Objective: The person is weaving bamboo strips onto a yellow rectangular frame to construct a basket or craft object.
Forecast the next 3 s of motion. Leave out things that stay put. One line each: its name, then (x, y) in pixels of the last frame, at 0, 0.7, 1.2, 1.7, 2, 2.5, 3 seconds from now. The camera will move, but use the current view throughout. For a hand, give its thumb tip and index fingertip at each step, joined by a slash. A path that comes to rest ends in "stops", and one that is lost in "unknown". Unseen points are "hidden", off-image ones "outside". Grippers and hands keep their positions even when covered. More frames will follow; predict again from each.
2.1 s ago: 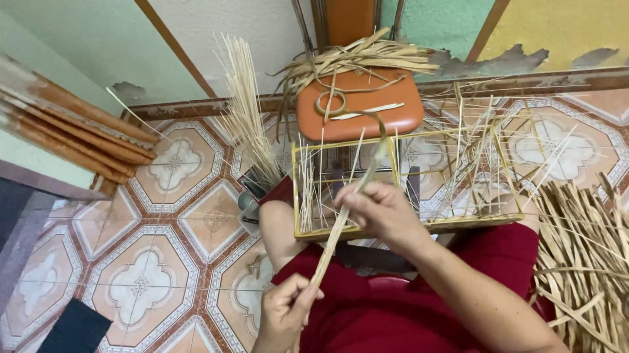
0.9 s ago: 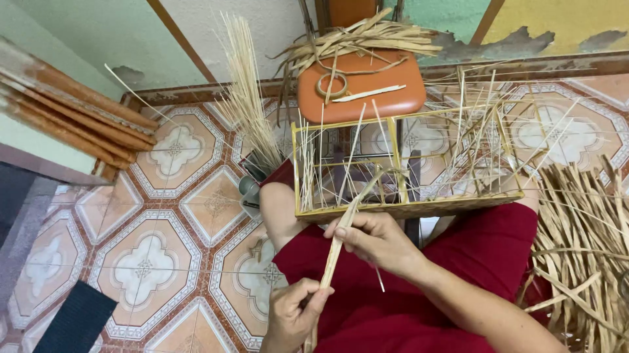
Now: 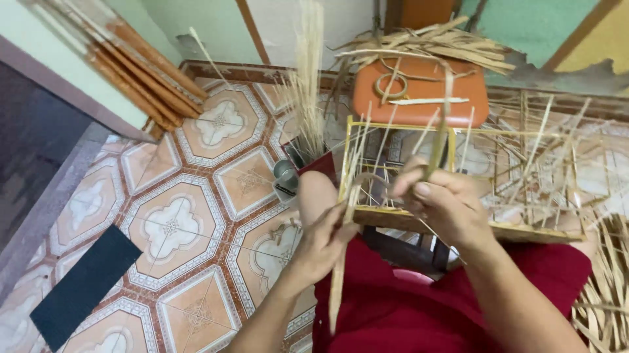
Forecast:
long flat dried weaving strip: (388, 186) (440, 204) (426, 209) (404, 233) (410, 239) (461, 266) (450, 239)
left hand: (351, 224)/(357, 207) (401, 226)/(407, 219) (403, 240)/(393, 236) (400, 252)/(392, 248) (405, 264)/(394, 263) (449, 227)/(453, 195) (444, 221)/(449, 201)
right hand: (420, 188)/(396, 193) (448, 198)/(427, 186) (431, 216)/(420, 210) (414, 204)/(406, 183) (422, 201)/(413, 182) (467, 224)/(460, 220) (452, 229)/(442, 230)

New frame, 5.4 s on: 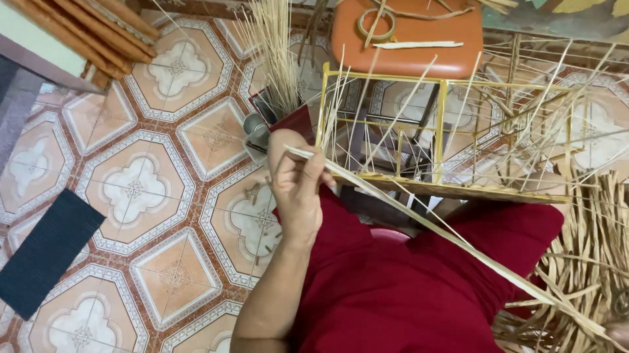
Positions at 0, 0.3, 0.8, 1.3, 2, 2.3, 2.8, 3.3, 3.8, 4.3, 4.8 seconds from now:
long flat dried weaving strip: (452, 238) (446, 256) (461, 252) (463, 253) (409, 245) (408, 245) (403, 241) (392, 235) (344, 187) (348, 187) (358, 201)
yellow rectangular basket frame: (447, 137) (447, 137) (447, 137) (454, 126) (455, 115) (456, 119) (452, 118) (453, 115) (453, 114) (453, 114) (456, 120)
left hand: (319, 158)/(318, 155) (365, 212)/(360, 208) (308, 176)/(310, 166) (319, 181)/(324, 166) (327, 177)/(327, 141) (337, 177)/(328, 144) (332, 174)/(321, 151) (319, 159)/(330, 148) (315, 160)/(319, 158) (312, 163)/(319, 160) (334, 145)/(340, 134)

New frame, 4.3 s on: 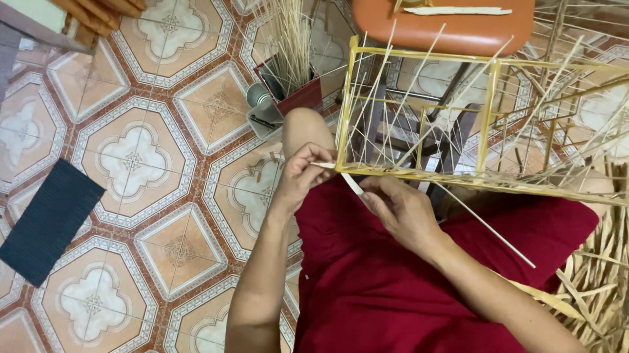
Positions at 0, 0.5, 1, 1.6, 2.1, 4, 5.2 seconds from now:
long flat dried weaving strip: (360, 193) (370, 208) (364, 197) (357, 201) (336, 248) (350, 54) (324, 30)
yellow rectangular basket frame: (487, 124) (487, 124) (485, 120) (484, 121) (483, 120) (466, 124) (474, 120)
left hand: (320, 162)/(327, 159) (345, 142)/(352, 129) (319, 147)/(330, 134) (319, 168)/(327, 164) (333, 168)/(335, 163) (332, 167)/(329, 160) (334, 169)/(330, 160)
right hand: (366, 199)/(365, 187) (371, 198)/(365, 188) (364, 200)/(361, 189) (360, 211)/(357, 203) (339, 282)/(321, 252) (344, 22)/(347, 33) (352, 75)/(360, 75)

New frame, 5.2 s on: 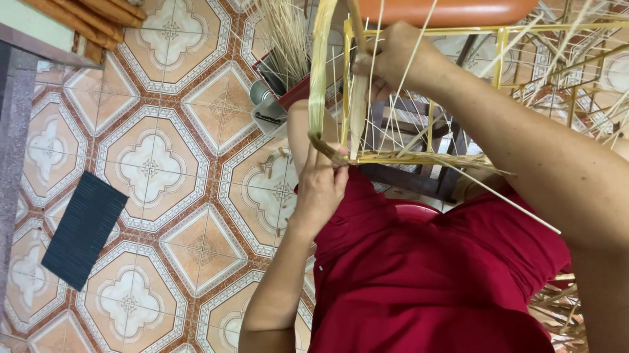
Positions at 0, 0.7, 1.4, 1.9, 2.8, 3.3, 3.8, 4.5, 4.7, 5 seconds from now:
long flat dried weaving strip: (324, 20) (348, 18) (408, 296) (431, 284) (515, 166) (341, 31) outside (361, 12) (355, 5) (351, 3)
left hand: (346, 165)/(341, 155) (344, 158)/(342, 161) (340, 157)/(331, 148) (337, 157)/(326, 148) (341, 166)/(346, 157) (355, 168)/(358, 157) (353, 165)/(357, 159) (360, 164)/(354, 156) stops
right hand: (357, 65)/(366, 64) (418, 206)/(409, 192) (422, 327)/(423, 326) (400, 281)/(389, 274) (601, 163)/(582, 165) unknown

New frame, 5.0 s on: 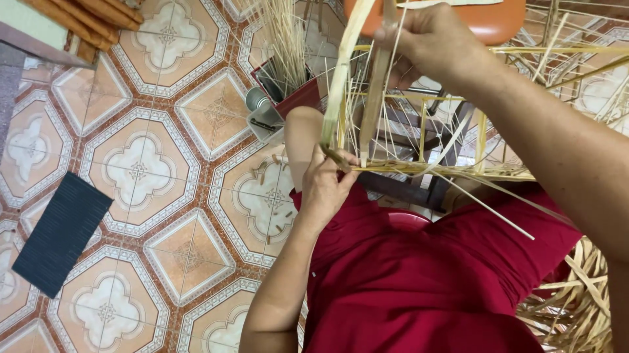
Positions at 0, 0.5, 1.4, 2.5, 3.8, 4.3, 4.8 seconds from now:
long flat dried weaving strip: (360, 15) (354, 17) (356, 18) (373, 22) (381, 8) (365, 8) (377, 8)
left hand: (359, 169)/(352, 162) (360, 170)/(352, 164) (363, 169)/(352, 162) (360, 170)/(352, 163) (344, 157)/(342, 159) (343, 162)/(345, 163) (351, 156)/(348, 160)
right hand: (383, 30)/(382, 50) (374, 70)/(380, 84) (375, 101)/(380, 106) (365, 136)/(364, 133) (376, 186)/(360, 172) (361, 131)/(357, 123) (391, 180)/(371, 157)

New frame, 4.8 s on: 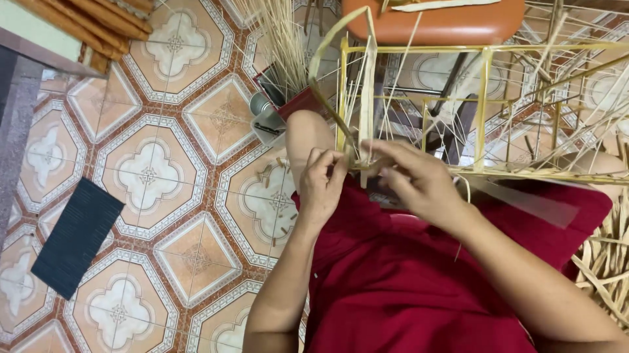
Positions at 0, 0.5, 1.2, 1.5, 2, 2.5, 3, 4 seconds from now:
long flat dried weaving strip: (366, 14) (366, 21) (388, 125) (360, 190) (358, 221) (402, 267) (457, 269) (468, 290)
left hand: (347, 158)/(344, 161) (345, 157)/(344, 158) (344, 159)/(346, 156) (342, 164)/(344, 160) (341, 156)/(342, 162) (343, 160)/(340, 167) (345, 159)/(341, 165) (355, 170)/(352, 156)
right hand: (384, 179)/(364, 158) (370, 184)/(372, 181) (376, 262)/(379, 256) (374, 267)/(376, 262) (396, 257)/(386, 250) (405, 268)/(399, 264) (381, 215)/(350, 205) (391, 231)/(377, 233)

